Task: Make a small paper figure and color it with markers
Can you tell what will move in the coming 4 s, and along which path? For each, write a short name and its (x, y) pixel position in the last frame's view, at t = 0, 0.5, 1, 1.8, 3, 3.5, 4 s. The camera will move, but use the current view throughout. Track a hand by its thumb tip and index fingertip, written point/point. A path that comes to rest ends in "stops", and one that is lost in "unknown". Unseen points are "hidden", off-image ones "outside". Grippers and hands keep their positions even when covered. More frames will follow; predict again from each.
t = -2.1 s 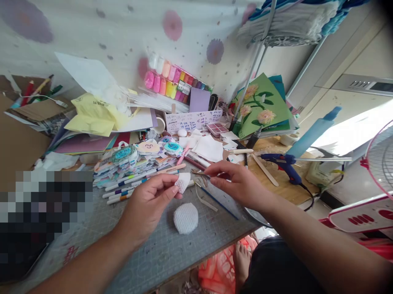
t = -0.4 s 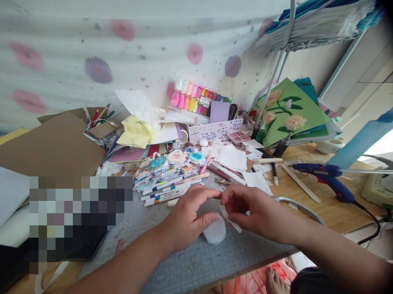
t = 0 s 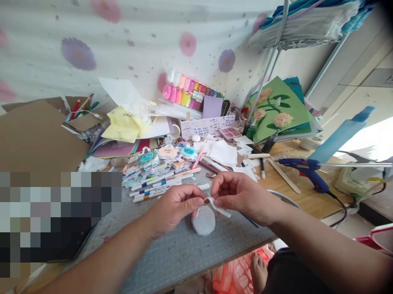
wide white textured paper strip: hidden hidden (179, 197) (217, 214) (209, 195) (210, 200) (204, 191)
large silver scissors: (268, 194) (268, 194) (268, 194) (268, 194) (268, 194) (268, 194) (256, 199)
narrow white paper scrap: (217, 207) (210, 199) (225, 180) hidden hidden hidden hidden
left hand: (207, 201)/(208, 206) (205, 198)/(199, 207) (181, 189)/(180, 186) (216, 220)/(214, 212) (204, 202)/(201, 189) (211, 201)/(206, 197) (205, 192)/(201, 200)
right hand: (212, 207)/(216, 196) (210, 195)/(212, 188) (231, 184)/(223, 179) (218, 194)/(220, 184) (212, 198)/(207, 187) (213, 197)/(209, 180) (268, 203)/(260, 193)

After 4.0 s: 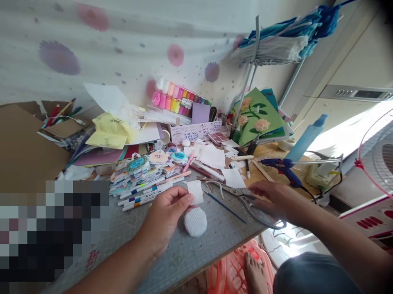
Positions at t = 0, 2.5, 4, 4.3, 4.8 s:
wide white textured paper strip: (195, 193) (171, 178) stops
large silver scissors: (243, 197) (200, 219) (198, 214) (200, 217) (223, 203)
left hand: (196, 193)/(193, 201) (174, 182)/(174, 187) (177, 183)/(176, 192) (178, 183)/(176, 192) (179, 179)/(174, 188)
right hand: (253, 200)/(246, 192) (211, 263)/(199, 215) (212, 258)/(199, 219) (208, 253)/(194, 227) (217, 211)/(217, 209)

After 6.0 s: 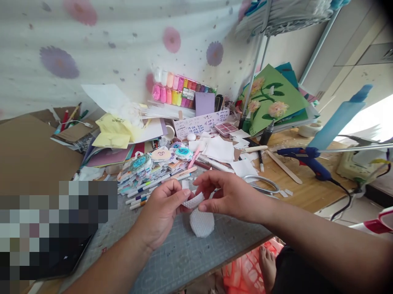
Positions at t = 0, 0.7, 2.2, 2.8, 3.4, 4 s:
wide white textured paper strip: (193, 200) (204, 191) (212, 189) (208, 191) (213, 188) (207, 197)
left hand: (193, 189)/(181, 197) (195, 193)/(192, 196) (192, 193)/(192, 203) (192, 190)/(196, 204) (194, 192)/(191, 205) (197, 198)/(201, 186)
right hand: (199, 210)/(196, 189) (220, 189)/(224, 188) (231, 185)/(239, 188) (225, 189)/(233, 191) (235, 183)/(244, 186) (218, 192)/(224, 195)

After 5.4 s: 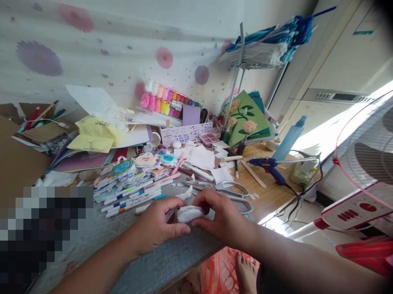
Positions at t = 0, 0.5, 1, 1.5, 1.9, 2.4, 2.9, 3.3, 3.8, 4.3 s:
wide white textured paper strip: (185, 194) (178, 183) (175, 180) (171, 178) (173, 179) (174, 179) (173, 179) (177, 183) (179, 185) (178, 186)
round white textured pad: (190, 214) (183, 202) (181, 199) (182, 200) (184, 202) (183, 202) (183, 200) (184, 202) stops
blue hot glue gun: (268, 167) (270, 166) (258, 177) (236, 200) (236, 203) (238, 204) (235, 207) (226, 208) (218, 205) (217, 209)
left hand: (192, 227)/(190, 216) (185, 205)/(183, 205) (182, 205)/(181, 201) (180, 204)/(182, 198) (183, 206)/(184, 199) (182, 206)/(184, 197) (180, 204)/(179, 202) (178, 208)/(182, 204) (176, 209)/(182, 204) (177, 210)/(180, 208)
right hand: (192, 226)/(193, 212) (276, 167)/(284, 174) unknown

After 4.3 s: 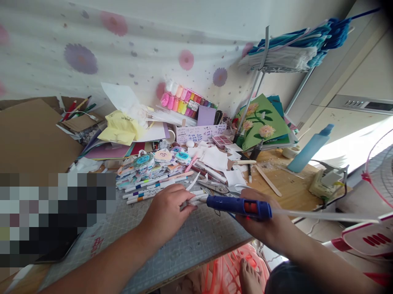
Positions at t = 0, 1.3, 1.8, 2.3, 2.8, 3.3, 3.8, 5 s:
wide white textured paper strip: (193, 182) (191, 179) (193, 180) (192, 179) (190, 178) (208, 210) (209, 208) (209, 190)
round white textured pad: (196, 199) (198, 197) (199, 198) (197, 197) (197, 196) (208, 236) (207, 230) (202, 201)
blue hot glue gun: (239, 207) hidden hidden (288, 170) (291, 173) stops
left hand: (191, 205)/(194, 203) (195, 199)/(183, 205) (196, 200)/(186, 206) (195, 198)/(183, 205) (195, 198)/(183, 204) (202, 249)/(199, 239) (203, 237)/(203, 231) (197, 205)/(201, 198)

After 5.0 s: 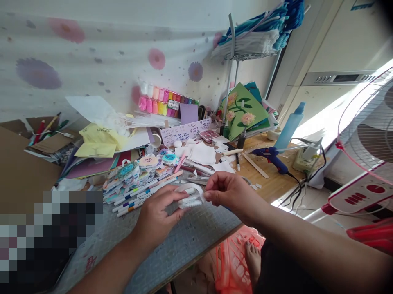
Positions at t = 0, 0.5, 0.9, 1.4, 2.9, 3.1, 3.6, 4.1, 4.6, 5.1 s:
wide white textured paper strip: (194, 188) (186, 182) (181, 177) (181, 177) (185, 179) (190, 184) (205, 215) (211, 214) (215, 223) (203, 190)
round white textured pad: (190, 200) (186, 196) (178, 188) (179, 189) (185, 195) (190, 202) (200, 222) (200, 222) (200, 226) (194, 206)
thin blue paintbrush: (216, 203) (216, 203) (210, 200) (235, 186) (244, 167) (228, 168) (196, 187) (211, 191) (209, 204) (237, 161)
left hand: (185, 205)/(188, 197) (184, 201)/(184, 196) (179, 193)/(175, 186) (180, 194)/(177, 188) (186, 199)/(184, 199) (189, 205)/(189, 203) (189, 225)/(198, 222) (199, 227)/(200, 220) (200, 231)/(203, 225) (193, 210)/(192, 207)
right hand: (200, 198)/(208, 192) (209, 182)/(211, 186) (223, 205)/(213, 202) (236, 202)/(237, 199) (232, 172)/(232, 174) (215, 175)/(210, 180) (190, 209)/(198, 206) (210, 214)/(217, 212) (206, 221)/(217, 217) (235, 151)/(223, 160)

